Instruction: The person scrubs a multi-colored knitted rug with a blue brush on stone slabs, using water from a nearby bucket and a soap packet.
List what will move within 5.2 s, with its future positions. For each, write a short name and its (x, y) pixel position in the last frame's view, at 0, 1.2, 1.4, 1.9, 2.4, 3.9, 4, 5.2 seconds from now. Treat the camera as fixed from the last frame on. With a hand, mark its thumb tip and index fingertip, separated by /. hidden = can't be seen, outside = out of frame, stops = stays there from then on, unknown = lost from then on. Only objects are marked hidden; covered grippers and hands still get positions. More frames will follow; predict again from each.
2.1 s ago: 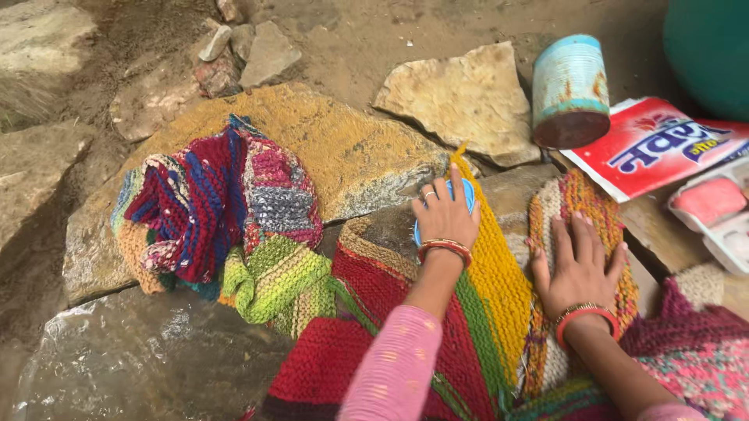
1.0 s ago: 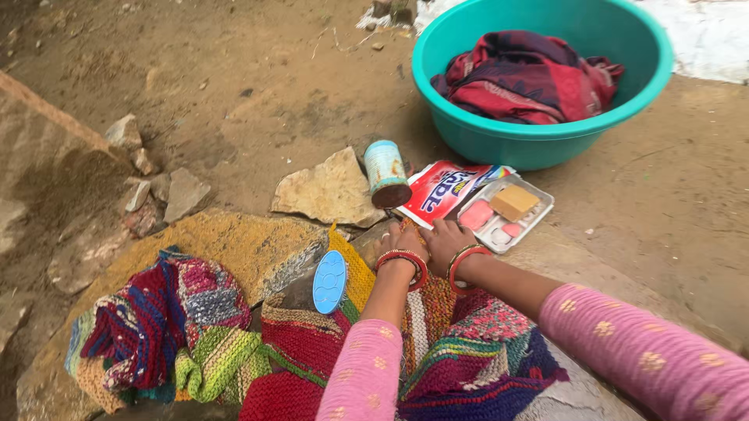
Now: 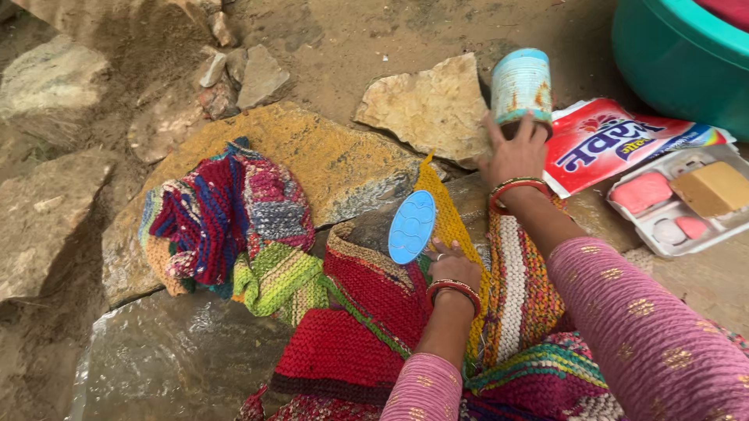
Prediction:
rusty light-blue tin can: (521, 94) (530, 182) (527, 218) hidden hidden outside outside hidden
left hand: (459, 272)/(455, 249) (495, 198)/(499, 185) (497, 234)/(492, 213) (746, 314)/outside unknown
right hand: (479, 161)/(486, 112) (508, 202)/(518, 183) (501, 230)/(508, 208) outside unknown

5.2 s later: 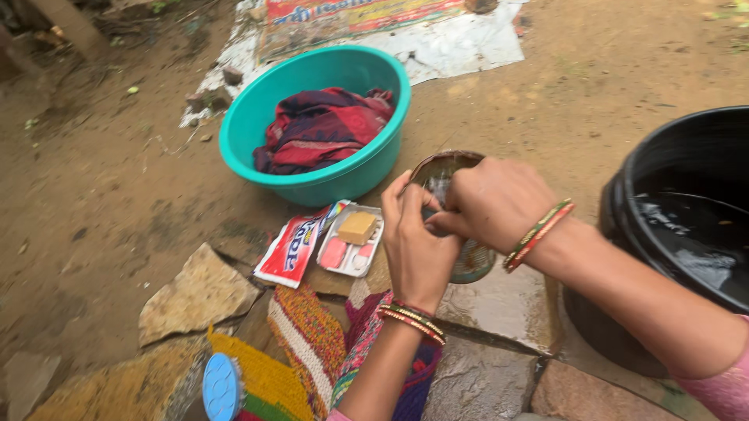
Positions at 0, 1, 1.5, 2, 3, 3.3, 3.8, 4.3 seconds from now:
blue oval scrub brush: (221, 387) (221, 387) (221, 387) (221, 387) (243, 365) (225, 364) (215, 337) (250, 353)
rusty light-blue tin can: (454, 214) (280, 341) (242, 296) (219, 287) stops
left hand: (455, 215)/(433, 205) (295, 346)/(288, 348) (268, 381)/(262, 377) (282, 374)/(278, 358) (253, 402)/(221, 393) (247, 400)/(230, 397) (236, 403)/(209, 390) (235, 402)/(211, 390)
right hand: (435, 223)/(466, 214) (306, 364)/(300, 343) (243, 312)/(251, 292) (228, 340)/(182, 350) (257, 394)/(218, 382) (220, 379)/(201, 340) (221, 352)/(213, 315) (260, 368)/(243, 330)

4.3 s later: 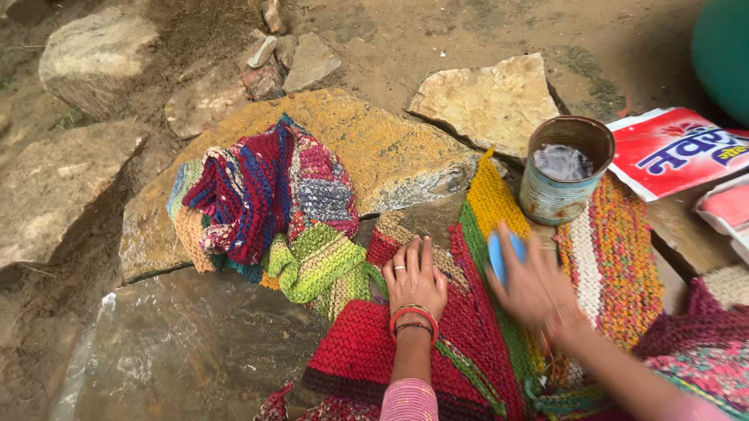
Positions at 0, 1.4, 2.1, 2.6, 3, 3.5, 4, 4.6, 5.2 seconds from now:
blue oval scrub brush: (509, 257) (463, 357) (476, 342) (586, 241) (624, 213) (658, 228) stops
rusty light-blue tin can: (565, 170) (565, 170) (565, 170) (565, 170) (565, 170) (548, 170) (503, 148) (422, 180) (422, 180)
star-shaped multicolored knitted rug: (527, 357) (515, 340) (516, 360) (516, 360) (516, 360) (516, 360) (519, 356) (520, 358) (519, 380)
left hand: (433, 267)/(424, 236) (408, 202)/(384, 175) (402, 269)/(373, 236) (419, 302)/(378, 255) (422, 298)/(385, 253) (412, 286)/(386, 248) (443, 304)/(424, 279) (462, 364)/(448, 322) (424, 302)/(395, 280)
right hand: (486, 269)/(502, 220) (464, 380)/(434, 321) (478, 369)/(442, 309) (575, 267)/(589, 208) (596, 212)/(625, 167) (526, 187)/(557, 182) (493, 172)/(522, 152) (456, 235)/(475, 159) (539, 382)/(545, 351)

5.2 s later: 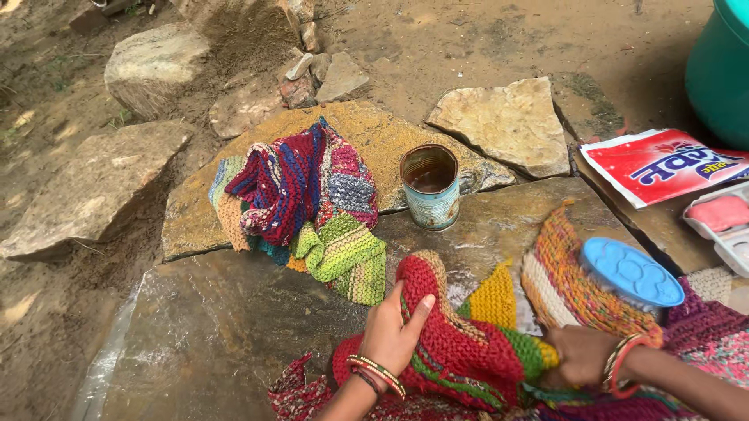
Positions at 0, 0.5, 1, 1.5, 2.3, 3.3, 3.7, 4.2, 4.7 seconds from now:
rusty light-blue tin can: (431, 186) (431, 186) (431, 186) (431, 186) (430, 190) (581, 177) stops
star-shaped multicolored knitted rug: (515, 363) (515, 293) (521, 331) (515, 347) (506, 342) (504, 358) (501, 353) (501, 353) (492, 363)
crumpled maroon, blue and lime knitted rug: (298, 201) (298, 201) (298, 201) (298, 201) (298, 201) (298, 201) (278, 200) (258, 206) (258, 206)
left hand: (432, 292)/(405, 275) (414, 215)/(388, 214) (416, 315)/(426, 322) (383, 350)/(377, 317) (514, 326)/(474, 273) (419, 298)/(413, 250) (258, 281)/(277, 264) (374, 291)/(370, 293) (465, 383)/(450, 349)
right hand: (539, 382)/(546, 355) (576, 198)/(562, 159) (568, 252)/(568, 234) (546, 326)/(511, 278) (426, 200)/(450, 193) (495, 308)/(495, 266) (505, 320)/(495, 269) (488, 303)/(498, 237) (524, 359)/(489, 305)

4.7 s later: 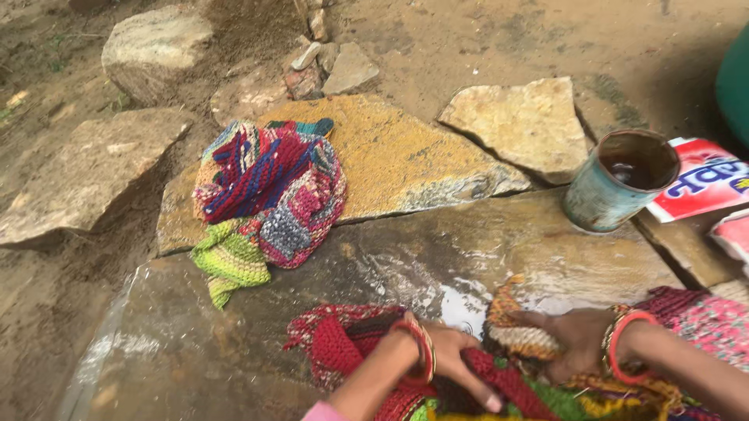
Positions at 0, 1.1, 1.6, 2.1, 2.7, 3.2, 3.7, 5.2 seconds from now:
star-shaped multicolored knitted rug: (515, 380) (455, 221) (443, 249) (452, 312) (470, 329) (471, 348) (449, 333) (415, 330)
left hand: (487, 402)/(467, 362) (345, 62)/(339, 85) (387, 261)/(368, 278) (384, 230)/(363, 226) (392, 302)/(378, 264) (422, 264)/(382, 235) (371, 269)/(359, 233) outside/(425, 397)
right hand: (552, 377)/(511, 316) (483, 118)/(518, 82) (509, 271)/(498, 218) (553, 420)/(505, 392) (522, 246)/(533, 239) (485, 257)/(511, 254) (492, 235)/(486, 215) (531, 335)/(520, 283)

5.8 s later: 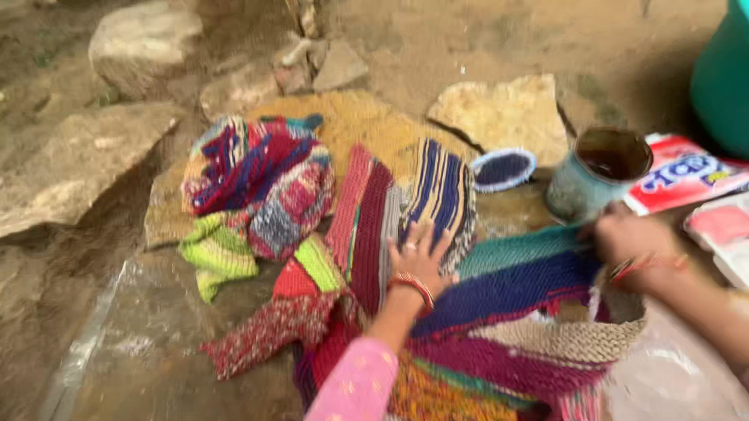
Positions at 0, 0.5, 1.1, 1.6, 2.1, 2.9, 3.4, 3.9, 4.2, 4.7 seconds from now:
blue oval scrub brush: (501, 170) (503, 158) (499, 191) (391, 269) (449, 189) (407, 259) (448, 171) (454, 175) (418, 235) (443, 159)
star-shaped multicolored knitted rug: (427, 316) (415, 298) stops
left hand: (457, 279)/(446, 230) (435, 247)/(417, 221) (436, 248)/(418, 222) (360, 263)/(355, 244) (367, 268)/(352, 252) (377, 249)/(362, 227) (378, 253)/(363, 227) (371, 256)/(361, 229) stops
right hand: (611, 243)/(593, 236) (519, 174)/(507, 139) (498, 224)/(527, 200) (400, 299)/(388, 250) (446, 214)/(457, 174) (405, 289)/(414, 240) (439, 186)/(455, 150) (450, 194)/(458, 158) (417, 264)/(429, 226) (437, 176)/(451, 144)

